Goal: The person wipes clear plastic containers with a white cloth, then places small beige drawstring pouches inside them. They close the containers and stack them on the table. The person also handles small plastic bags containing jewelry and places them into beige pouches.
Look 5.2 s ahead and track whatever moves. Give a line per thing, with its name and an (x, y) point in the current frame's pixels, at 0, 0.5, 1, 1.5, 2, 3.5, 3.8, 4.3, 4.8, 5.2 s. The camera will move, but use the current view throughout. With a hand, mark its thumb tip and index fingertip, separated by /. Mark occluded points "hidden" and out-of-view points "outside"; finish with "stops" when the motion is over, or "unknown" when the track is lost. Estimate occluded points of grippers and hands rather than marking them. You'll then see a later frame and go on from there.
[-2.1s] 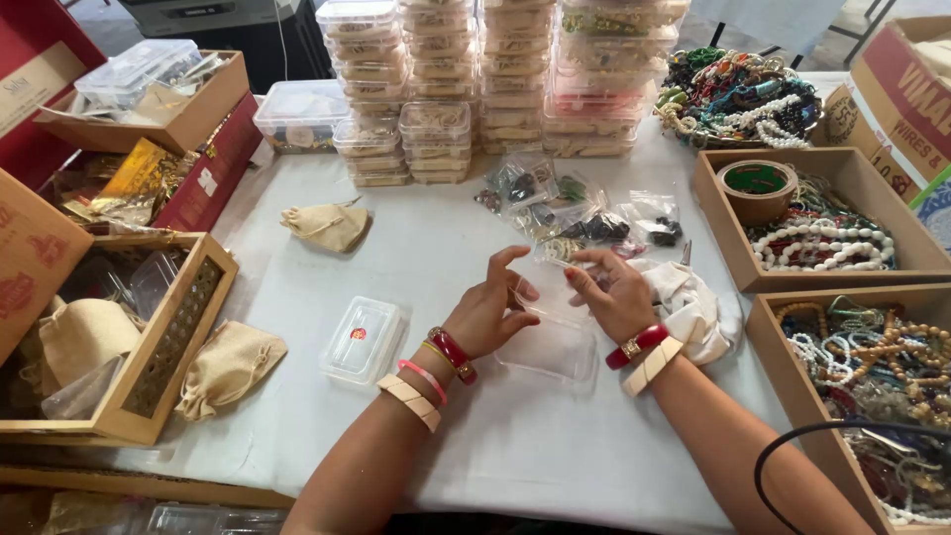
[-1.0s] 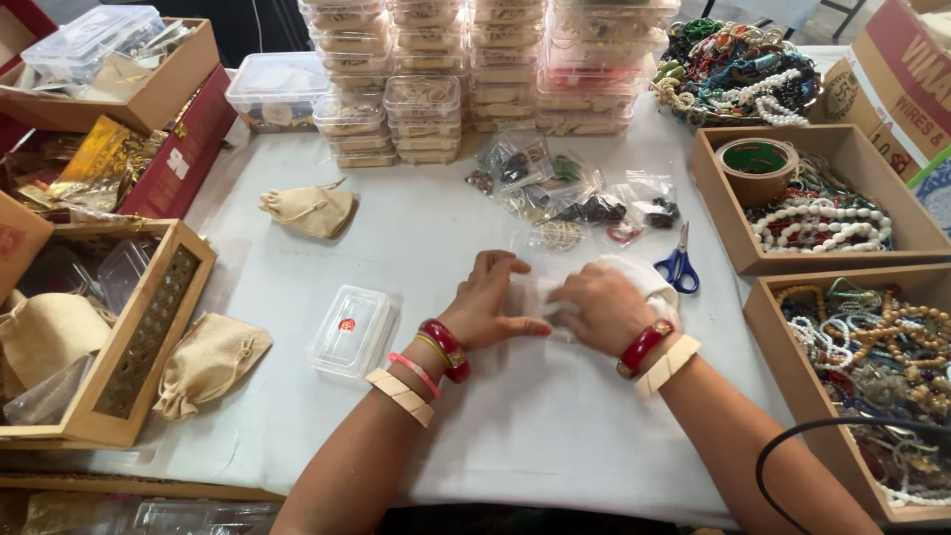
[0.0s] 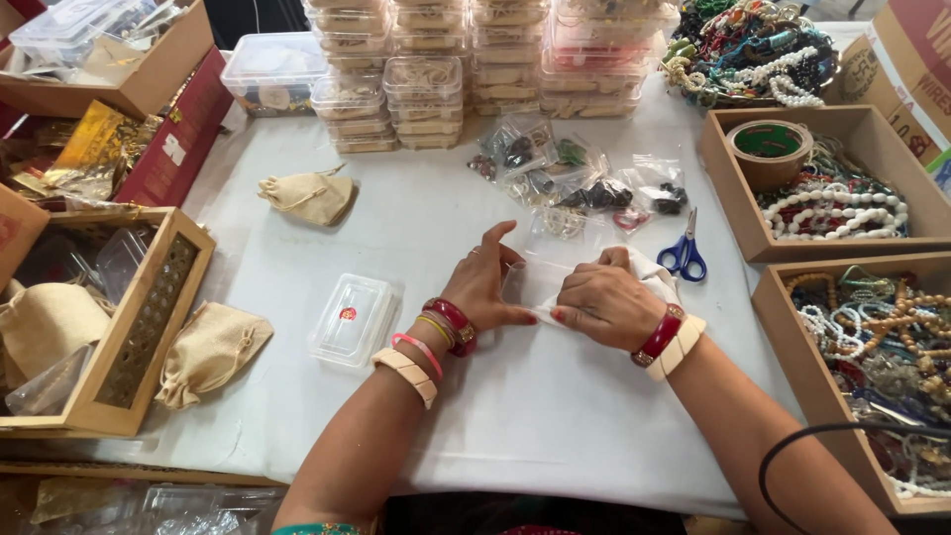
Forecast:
clear plastic container: (547, 282) (560, 295) (556, 309) (560, 306) (584, 271) (548, 257) (542, 295) (563, 276) (546, 290) (569, 268)
white cloth: (642, 278) (613, 282) (628, 259) (635, 259) (657, 264) (612, 256) (598, 247) (619, 253) (584, 242) (606, 259)
left hand: (533, 321)/(510, 222) (532, 333)/(521, 233) (539, 348)/(528, 240) (531, 341)/(523, 249) (552, 280)/(550, 281) (519, 254)/(532, 241) (529, 265)/(571, 270) (517, 262)/(565, 262) (516, 270)/(551, 270) (558, 301)/(549, 242)
right hand: (554, 315)/(565, 315) (637, 247)/(615, 271) (557, 283)/(544, 255) (569, 275)/(583, 288) (698, 204)/(690, 229) (617, 226)/(615, 218) (551, 257)/(546, 234) (640, 199)/(623, 235) (570, 243)/(571, 216) (616, 213)/(594, 223)

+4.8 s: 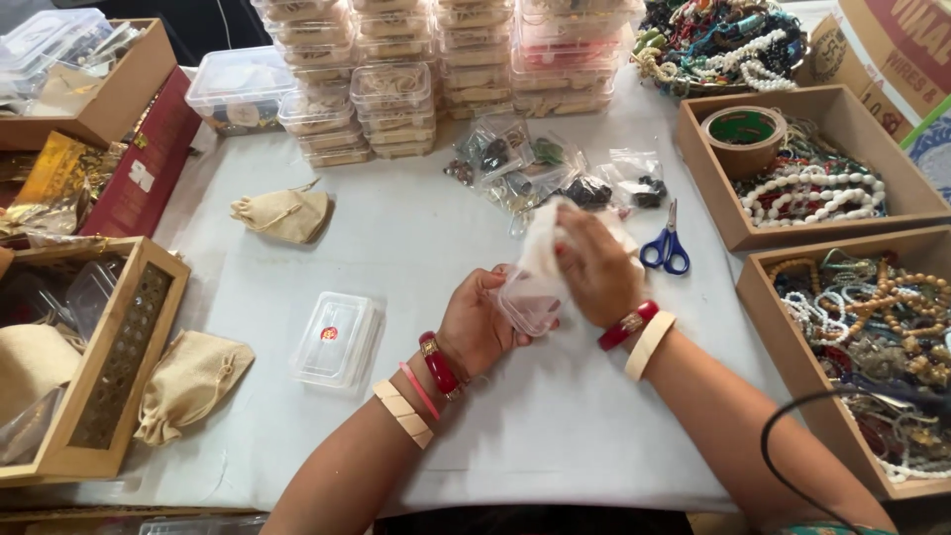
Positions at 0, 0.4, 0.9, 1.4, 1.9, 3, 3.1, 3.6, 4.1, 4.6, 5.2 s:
clear plastic container: (532, 294) (554, 270) (532, 261) (512, 271) (527, 265) (520, 283) (517, 281) (503, 294) (495, 311) (510, 294) (510, 294)
white cloth: (565, 245) (591, 258) (576, 233) (616, 256) (600, 266) (617, 275) (609, 278) (592, 273) (592, 263) (670, 258) (670, 258)
beige drawstring pouch: (282, 214) (282, 214) (282, 214) (282, 214) (282, 214) (282, 214) (282, 214) (282, 214) (282, 214) (289, 215) (363, 142)
left hand: (500, 276)/(536, 274) (544, 305)/(530, 246) (502, 268)/(507, 256) (470, 248)/(483, 253) (466, 250)/(521, 241) (453, 242)/(485, 255) (452, 244)/(483, 256) (450, 239)/(472, 255) (475, 243)/(485, 243) (339, 232)/(326, 220) (393, 240)/(357, 186)
right hand: (551, 246)/(551, 219) (598, 210)/(577, 221) (588, 222)/(599, 210) (534, 285)/(531, 272) (517, 316)/(504, 307) (529, 321)/(522, 315) (519, 324)/(507, 319) (558, 351)/(551, 348) (607, 271)/(598, 259) (519, 344)/(510, 285) (534, 308)/(533, 258)

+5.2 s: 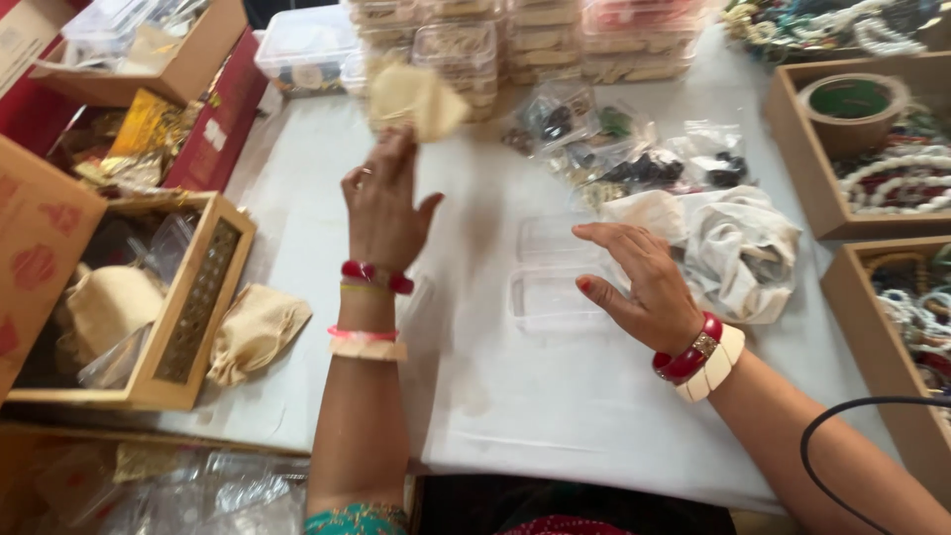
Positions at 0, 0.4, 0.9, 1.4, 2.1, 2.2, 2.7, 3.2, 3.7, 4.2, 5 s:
beige drawstring pouch: (416, 101) (674, 210) (595, 253) (584, 264) (588, 272) (590, 253) (581, 258) (599, 254) (595, 258) (578, 277) (572, 285)
left hand: (439, 204)/(408, 146) (604, 291)/(644, 261) (583, 250)/(566, 231) (575, 252)/(581, 233) (571, 253)/(578, 241) (570, 252)/(578, 231) (551, 249)/(574, 214) (570, 246)/(576, 227) (574, 262)/(572, 247) (555, 264)/(573, 238) (568, 286)/(568, 231)
right hand: (578, 282)/(582, 230) (698, 214)/(684, 174) (629, 256)/(615, 217) (611, 257)/(608, 223) (614, 264)/(621, 261) (621, 254)/(627, 258) (616, 243)/(601, 239) (666, 209)/(656, 222) (654, 219)/(635, 222) (605, 269)/(597, 254) (598, 276)/(598, 260)

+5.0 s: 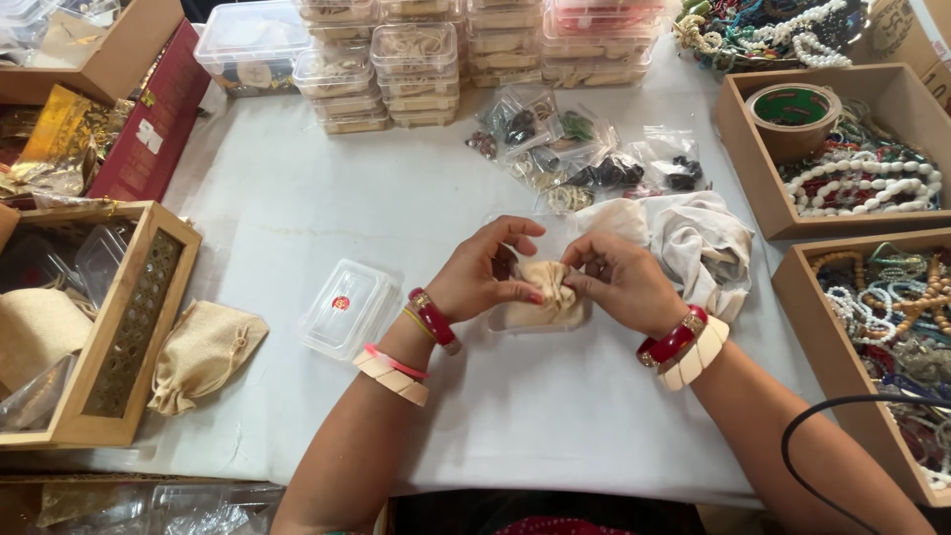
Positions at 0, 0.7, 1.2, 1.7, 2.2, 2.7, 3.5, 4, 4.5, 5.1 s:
clear plastic container: (538, 293) (538, 293) (537, 276) (549, 277) (559, 270) (567, 272) (553, 274) (566, 294) (552, 294) (541, 295)
beige drawstring pouch: (542, 293) (540, 300) (535, 299) (525, 303) (515, 301) (521, 302) (547, 298) (545, 296) (536, 295) (536, 296)
left hand: (538, 293)/(536, 238) (508, 287)/(526, 276) (529, 318)/(523, 308) (501, 323)/(509, 296) (489, 254)/(499, 256) (528, 276)/(535, 254) (525, 294)/(527, 288) (541, 311)/(531, 252) (512, 327)/(516, 295) (502, 311)/(516, 290)
right hand: (567, 282)/(566, 265) (566, 285)/(561, 274) (583, 318)/(553, 321) (574, 327)/(536, 324) (577, 323)/(540, 323) (577, 327)/(547, 327) (572, 267)/(575, 209) (568, 291)/(560, 263) (566, 333)/(557, 307) (564, 327)/(556, 300)

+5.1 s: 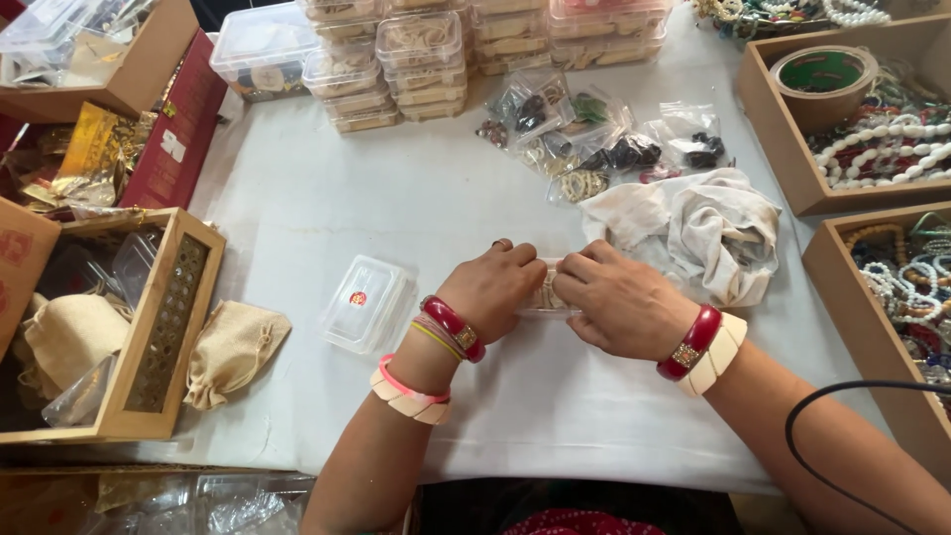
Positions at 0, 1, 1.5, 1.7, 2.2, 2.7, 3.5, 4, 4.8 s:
clear plastic container: (547, 288) (469, 78) (384, 49) (397, 50) (427, 37) stops
beige drawstring pouch: (547, 288) (449, 85) (425, 71) (416, 65) (394, 53) (394, 53) hidden hidden hidden
clear plastic container with red sticker: (366, 305) (366, 305) (366, 305) (366, 305) (366, 305) (366, 305) (366, 305) (366, 305) (424, 238)
clear plastic container filled with a pouch: hidden outside outside outside outside outside (406, 15) (409, 13) outside
left hand: (512, 304)/(526, 283) (406, 274)/(357, 238) (387, 244)/(395, 215) (393, 231)/(399, 211) (403, 232)/(409, 219) (401, 234)/(406, 221) (405, 227)/(409, 220) (404, 222)/(411, 217) (472, 267)/(461, 198)
right hand: (576, 319)/(566, 292) (458, 127)/(453, 50) (346, 72)/(331, 31) (361, 67)/(342, 42) outside outside (400, 52)/(387, 20) (408, 35)/(379, 16) (549, 194)/(547, 172)

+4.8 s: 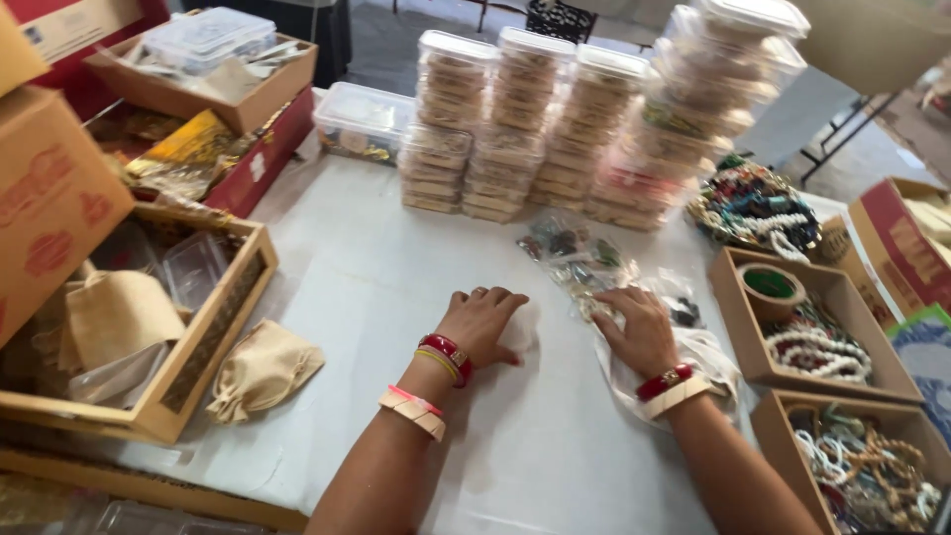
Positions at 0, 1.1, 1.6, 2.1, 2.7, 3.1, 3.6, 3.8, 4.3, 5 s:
white cloth: (676, 369) (676, 369) (676, 369) (676, 369) (627, 387) (582, 381) (587, 365) (582, 354) (595, 367) (599, 361)
clear plastic container with red sticker: (513, 327) (537, 349) (553, 353) (537, 308) (539, 292) (542, 317) (565, 334) (551, 315) (549, 316) (536, 311)
left hand: (512, 362)/(518, 299) (545, 333)/(525, 318) (555, 291)/(568, 304) (513, 272)/(541, 269) (510, 279)/(515, 259) (535, 283)/(534, 277) (585, 302)/(618, 304) (573, 295)/(590, 280) (543, 286)/(551, 270) (520, 259)/(569, 266)
right hand: (592, 318)/(593, 299) (582, 342)/(580, 327) (603, 347)/(608, 340) (615, 355)/(609, 353) (652, 365)/(656, 331) (644, 337)/(644, 328) (602, 390)/(598, 321) (594, 385)/(591, 311) (580, 378)/(584, 360) (594, 374)/(591, 322)

